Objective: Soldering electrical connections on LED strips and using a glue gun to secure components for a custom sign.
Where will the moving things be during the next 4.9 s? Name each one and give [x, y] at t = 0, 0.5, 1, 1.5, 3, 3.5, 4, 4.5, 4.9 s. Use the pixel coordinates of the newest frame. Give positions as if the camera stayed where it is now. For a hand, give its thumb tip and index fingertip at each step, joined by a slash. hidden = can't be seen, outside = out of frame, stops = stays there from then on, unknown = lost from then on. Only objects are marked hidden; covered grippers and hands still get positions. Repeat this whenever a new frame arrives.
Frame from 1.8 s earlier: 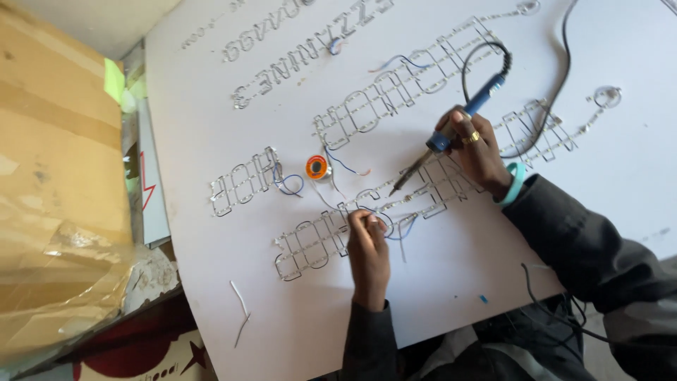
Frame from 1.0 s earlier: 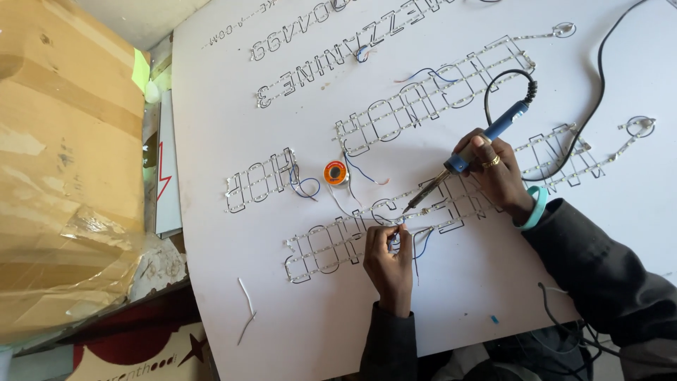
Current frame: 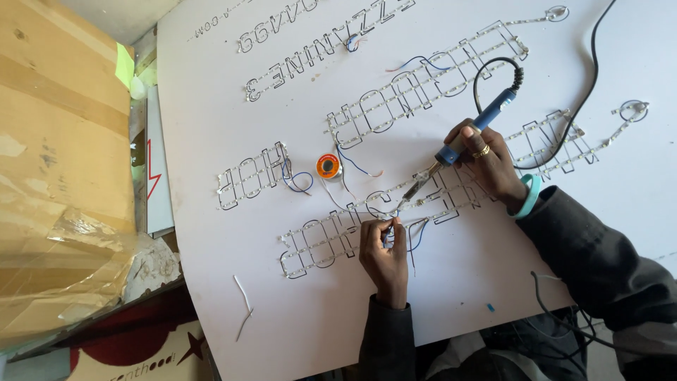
blue soldering iron: [457, 146] [457, 147] [457, 148] [473, 136] [469, 142] [469, 143] [475, 138] [477, 135] [486, 132]
left hand: [395, 221]/[395, 227] [394, 222]/[394, 228] [393, 222]/[393, 227] [393, 223]/[391, 222] [391, 194]/[389, 197] stops
right hand: [466, 126]/[443, 140] [465, 128]/[441, 141] [466, 128]/[442, 141] [490, 118]/[461, 128] [483, 127]/[457, 133] [487, 125]/[459, 133] [493, 121]/[465, 129] [501, 119]/[470, 127] [509, 113]/[476, 122]

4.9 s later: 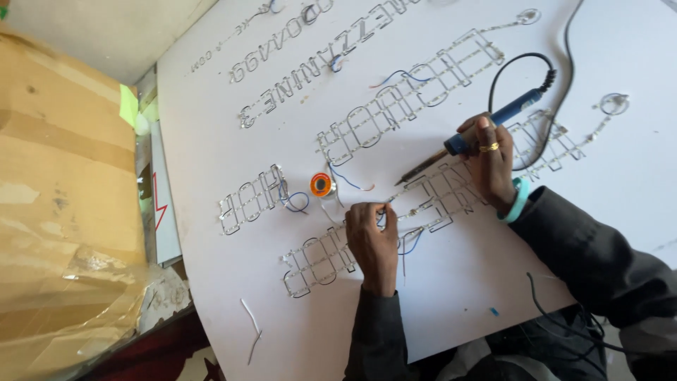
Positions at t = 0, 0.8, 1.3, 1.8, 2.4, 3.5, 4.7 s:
blue soldering iron: [468, 138] [540, 73] [547, 75] [522, 94] [444, 204] [411, 246] [440, 159]
short blue and black wire: hidden outside outside [451, 59] [417, 260] [393, 280] [372, 227]
left hand: [387, 207]/[385, 208] [440, 64]/[432, 66] [434, 3]/[432, 3] [349, 110]/[343, 103] [414, 250]/[424, 242] [405, 272]/[403, 270] [386, 242]/[384, 237]
right hand: [485, 118]/[457, 129] [529, 89]/[541, 68] [522, 89]/[548, 53] [510, 100]/[509, 83] [424, 240]/[437, 223] [412, 274]/[408, 271] [440, 145]/[426, 153]

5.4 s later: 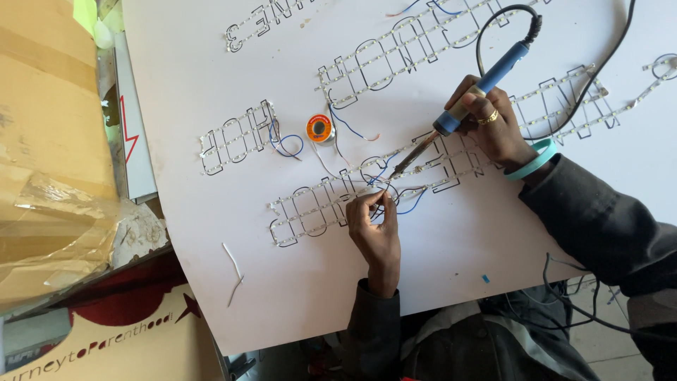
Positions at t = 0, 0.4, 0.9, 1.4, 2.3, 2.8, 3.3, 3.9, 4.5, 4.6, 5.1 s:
blue soldering iron: [458, 112] [455, 114] [457, 112] [454, 116] [466, 69] [461, 78] stops
short blue and black wire: [377, 180] [376, 180] [376, 180] [376, 182] [386, 164] stops
left hand: [385, 195]/[385, 192] [385, 195]/[384, 192] [384, 195]/[383, 193] [384, 197]/[384, 194] [381, 156]/[383, 150] stops
right hand: [463, 94]/[442, 105] [461, 99]/[441, 110] [462, 96]/[442, 107] [462, 98]/[442, 109] [479, 42]/[462, 66] [470, 52]/[457, 75] stops

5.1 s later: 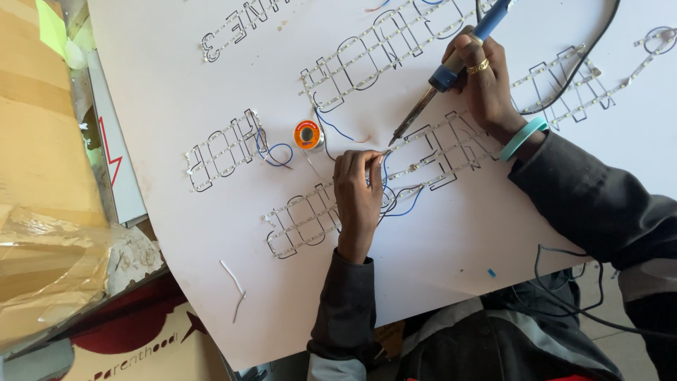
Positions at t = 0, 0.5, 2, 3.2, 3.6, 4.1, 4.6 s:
blue soldering iron: [453, 68] [458, 65] [602, 73] [581, 84] [577, 85] [570, 87] [577, 90]
short blue and black wire: [385, 168] [385, 168] hidden [390, 156] [389, 155] [394, 156] [386, 162]
left hand: [378, 159]/[379, 156] [380, 159]/[380, 156] [398, 170]/[395, 175] [397, 173]/[401, 178] [401, 171]/[402, 179] [405, 171]/[402, 176] [395, 178]/[410, 170]
right hand: [463, 40]/[448, 62] [469, 37]/[453, 61] [632, 45]/[591, 65] [606, 53]/[572, 77] [604, 55]/[572, 75] [597, 60]/[567, 78] [604, 61]/[569, 84]

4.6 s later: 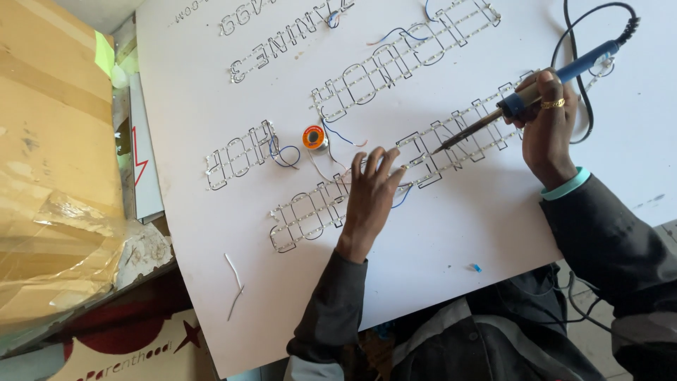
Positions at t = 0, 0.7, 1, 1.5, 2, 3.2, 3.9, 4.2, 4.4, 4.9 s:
blue soldering iron: [529, 95] [532, 96] [532, 96] [647, 54] outside outside outside outside outside outside
orange solder spool: [314, 138] [314, 138] [314, 138] [314, 138] [303, 131] outside outside stops
left hand: [388, 176]/[401, 169] [405, 208]/[390, 184] [425, 209]/[394, 178] [331, 144]/[315, 119] [319, 134]/[302, 114] outside/[578, 3] outside outside outside outside
right hand: [544, 71]/[524, 92] [547, 73]/[531, 87] [549, 72]/[531, 90] [674, 42]/[655, 52] outside outside outside outside outside outside

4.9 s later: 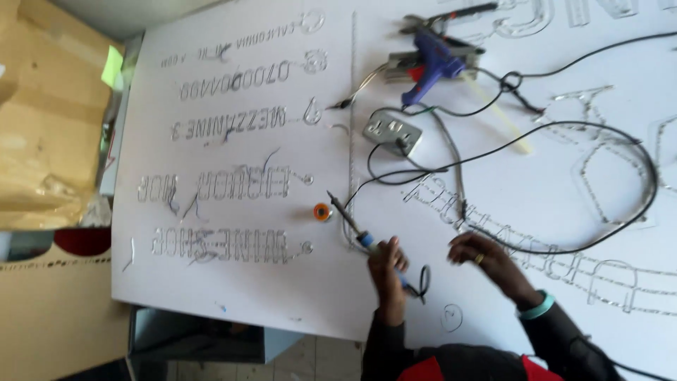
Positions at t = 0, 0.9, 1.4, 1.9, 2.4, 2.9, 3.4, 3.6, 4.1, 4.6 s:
blue soldering iron: [370, 244] [387, 249] [384, 165] [409, 137] [387, 160] [425, 244] [532, 278] [515, 274] [452, 283] [440, 289]
grey extension socket box with cable: [392, 132] [392, 132] [392, 132] [405, 146] [414, 168] [470, 261] [568, 307] [549, 301] [483, 298] [469, 303]
left hand: [397, 240]/[390, 260] [404, 243]/[413, 250] [401, 183]/[396, 170] [402, 169]/[408, 123] [419, 195]/[402, 159] [472, 290]/[450, 240] [572, 330]/[543, 300] [557, 321]/[521, 293] [501, 301]/[464, 289] [484, 303]/[453, 294]
right hand: [460, 250]/[451, 246] [445, 211]/[437, 212] [450, 234]/[455, 220] [474, 245]/[475, 236] [503, 210]/[500, 202] [542, 154]/[541, 147] outside [665, 290]/outside [509, 219]/[513, 194] [478, 204]/[487, 201]

